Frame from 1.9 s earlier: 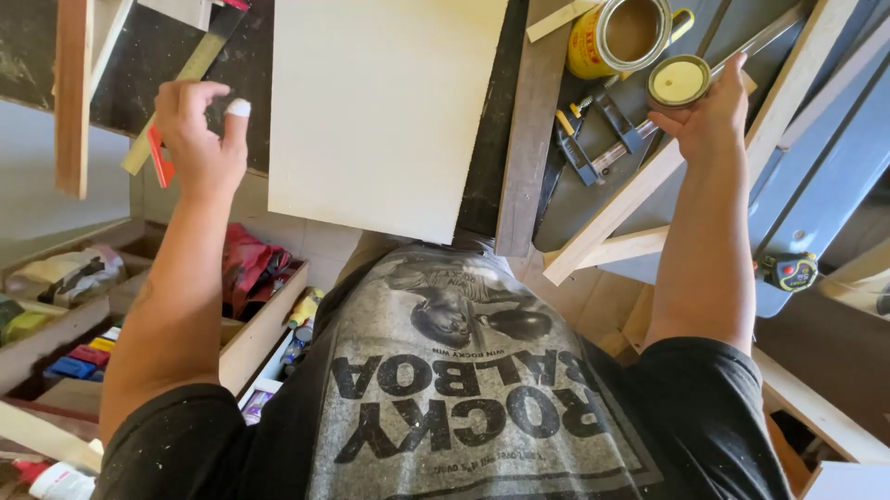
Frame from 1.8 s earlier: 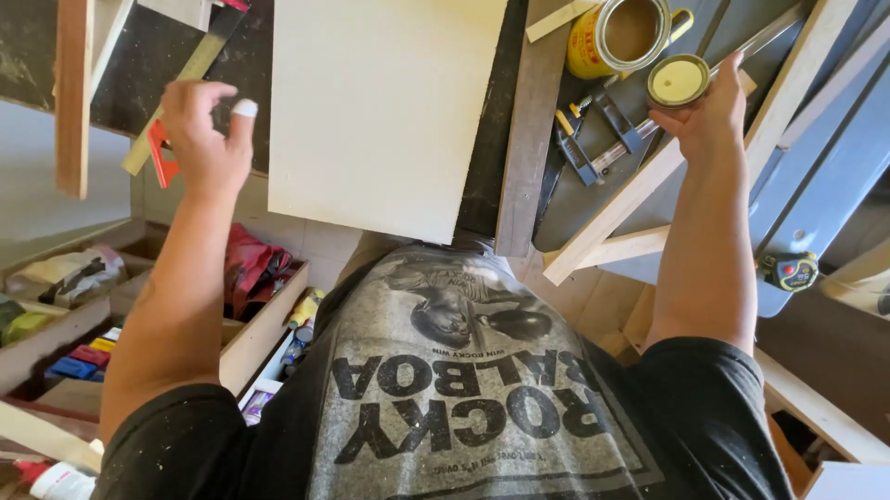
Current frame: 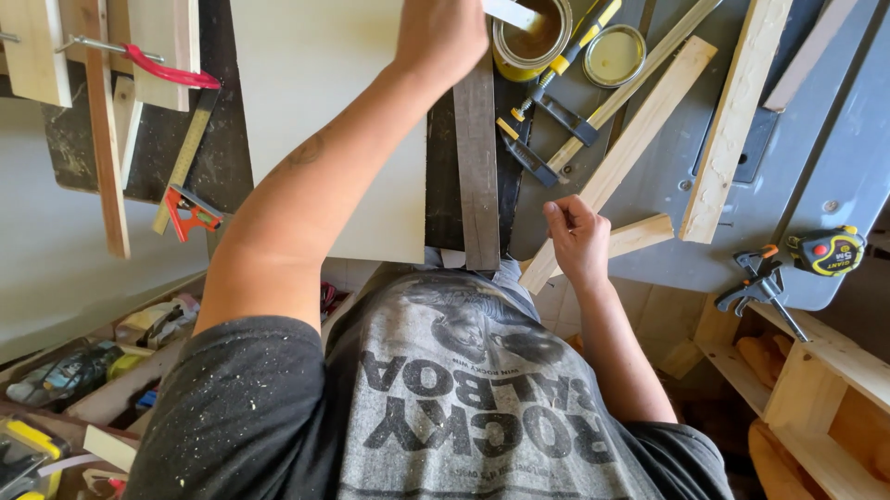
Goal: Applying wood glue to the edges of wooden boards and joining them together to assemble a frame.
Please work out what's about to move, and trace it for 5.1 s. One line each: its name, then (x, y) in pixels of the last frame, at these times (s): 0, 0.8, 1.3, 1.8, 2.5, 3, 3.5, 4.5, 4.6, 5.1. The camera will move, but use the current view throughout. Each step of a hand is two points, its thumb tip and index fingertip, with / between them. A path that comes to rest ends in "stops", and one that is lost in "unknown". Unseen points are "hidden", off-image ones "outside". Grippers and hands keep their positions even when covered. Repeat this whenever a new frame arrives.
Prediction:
white rectangular board: (334, 104) (334, 104) (334, 104) (334, 104) (339, 178) (361, 166) (366, 171) (381, 200) stops
flat glue spreader stick: (506, 12) (489, 25) (482, 16) (372, 169) (290, 283) (303, 260) (342, 266) (380, 272) (411, 278) (397, 271)
left hand: (458, 2)/(472, 9) (460, 31)/(481, 22) (473, 19)/(495, 15) (446, 46)/(442, 33) (293, 300)/(299, 290) (310, 284)/(305, 269) (340, 288)/(342, 270) (384, 291)/(378, 273) (405, 290)/(403, 274) (386, 292)/(388, 274)
right hand: (550, 204)/(549, 219) (526, 205)/(528, 215) (526, 210)/(528, 218) (521, 222)/(523, 228) (437, 211)/(424, 197) (450, 191)/(427, 151) (451, 189)/(426, 151) (445, 191)/(418, 157) stops

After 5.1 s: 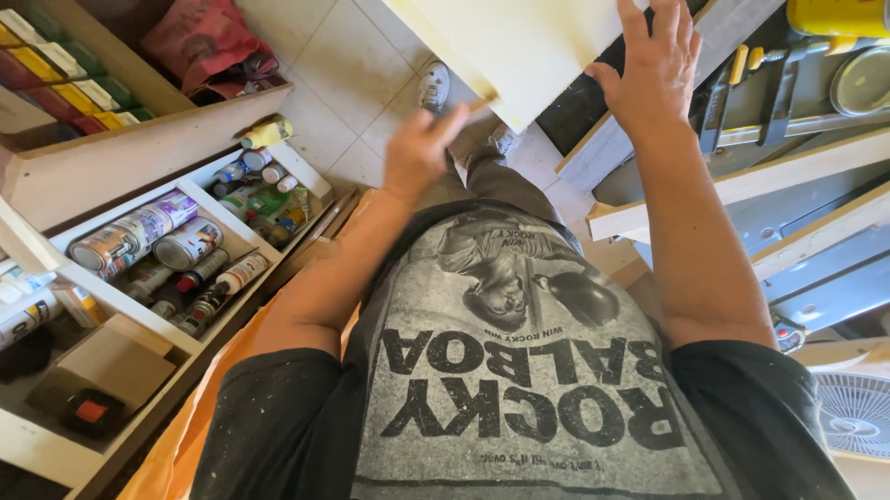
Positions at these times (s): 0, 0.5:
white rectangular board: (526, 17) outside
flat glue spreader stick: (470, 110) (420, 63)
left hand: (435, 123)/(460, 105) (409, 89)/(428, 64)

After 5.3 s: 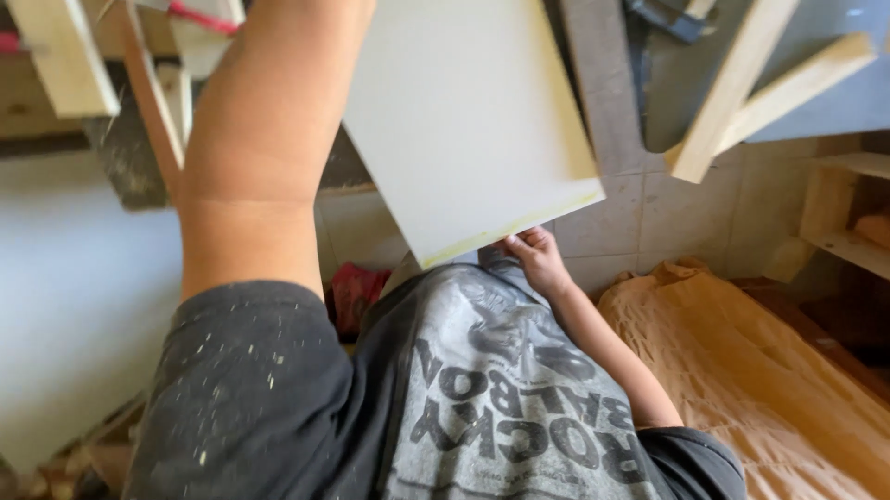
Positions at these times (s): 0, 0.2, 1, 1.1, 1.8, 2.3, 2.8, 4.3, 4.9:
white rectangular board: (459, 90) (459, 95) (480, 116) (480, 114) (488, 120) (493, 134) (504, 150) (496, 123) (546, 83)
flat glue spreader stick: hidden hidden hidden (333, 101) (381, 158) (407, 202) (412, 212) hidden (425, 194)
right hand: (506, 239)/(504, 229) (511, 245)/(507, 237) (525, 249)/(519, 241) (525, 248)/(521, 241) (522, 245)/(510, 242) (520, 242)/(507, 240) (526, 242)/(517, 239) (523, 238)/(511, 235) (499, 276)/(503, 273)

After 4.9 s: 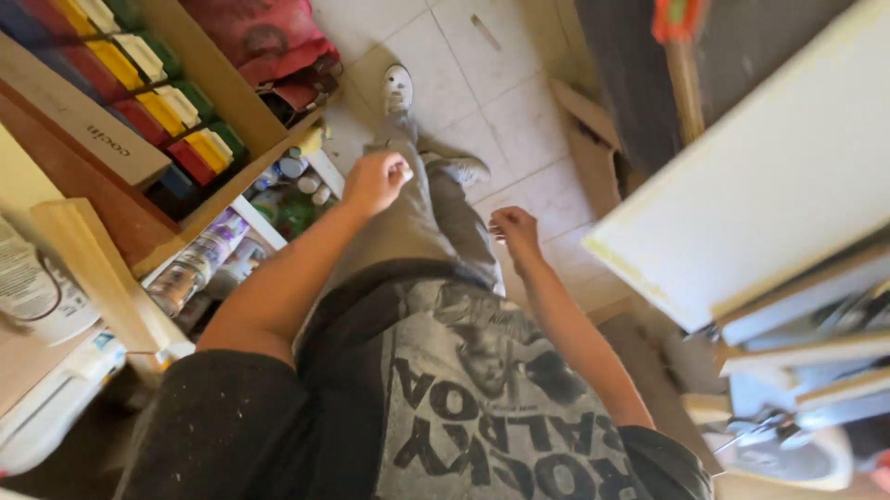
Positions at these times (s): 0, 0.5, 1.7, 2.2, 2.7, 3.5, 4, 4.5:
white rectangular board: (772, 174) (772, 174) (772, 174) (772, 174) (803, 70) (801, 90) (750, 117) (710, 129)
flat glue spreader stick: (485, 31) (485, 31) (376, 31) outside outside outside (735, 24) (656, 96)
left hand: (404, 171)/(404, 168) (394, 145)/(393, 135) (359, 72)/(346, 41) outside outside outside outside/(697, 10) (611, 64)/(614, 72)
right hand: (494, 214)/(495, 215) (495, 111)/(501, 113) (386, 60)/(391, 54) (573, 162)/(565, 145) (646, 230)/(640, 230) (645, 233)/(639, 242) (634, 225)/(630, 226) (629, 222)/(624, 219)

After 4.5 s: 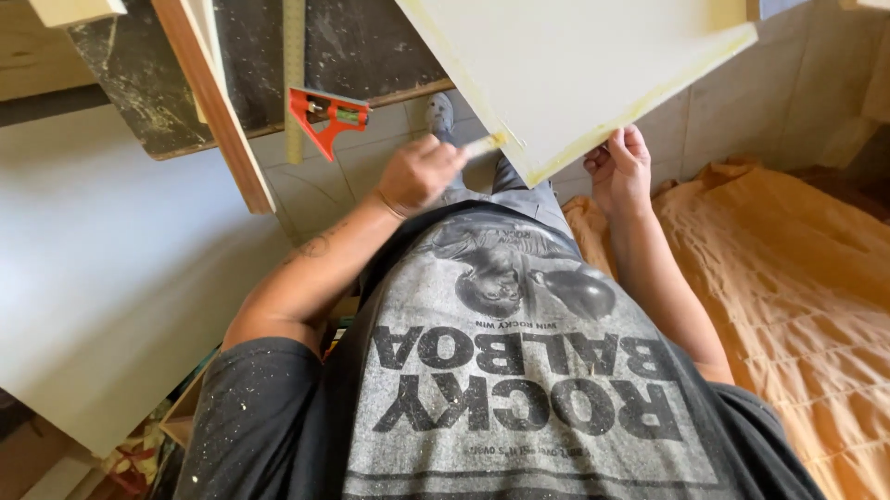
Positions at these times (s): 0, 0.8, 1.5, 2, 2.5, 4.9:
white rectangular board: (570, 31) (553, 21) outside outside stops
flat glue spreader stick: (477, 147) (425, 103) (392, 85) outside outside hidden
left hand: (455, 155)/(463, 151) (408, 124)/(420, 116) (392, 123)/(388, 114) outside outside outside
right hand: (617, 130)/(613, 132) (605, 156)/(607, 140) outside (659, 110)/(652, 111) (642, 163)/(633, 162) (580, 97)/(571, 84)

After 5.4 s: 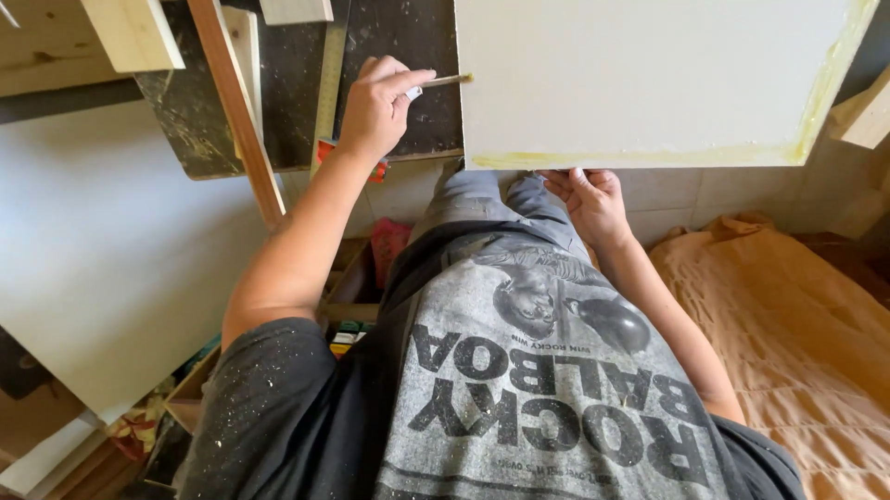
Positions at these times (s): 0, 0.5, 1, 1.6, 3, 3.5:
white rectangular board: (647, 49) (641, 51) (648, 50) (660, 56) (671, 36) (673, 38)
flat glue spreader stick: (438, 82) (443, 97) (431, 72) (449, 89) (429, 10) (432, 17)
left hand: (401, 88)/(430, 76) (419, 97)/(439, 90) (395, 81)/(425, 70) (430, 90)/(449, 88) (402, 11)/outside (416, 15)/outside
right hand: (572, 168)/(559, 172) (563, 169)/(547, 175) (581, 187)/(572, 179) (592, 194)/(581, 206) stops

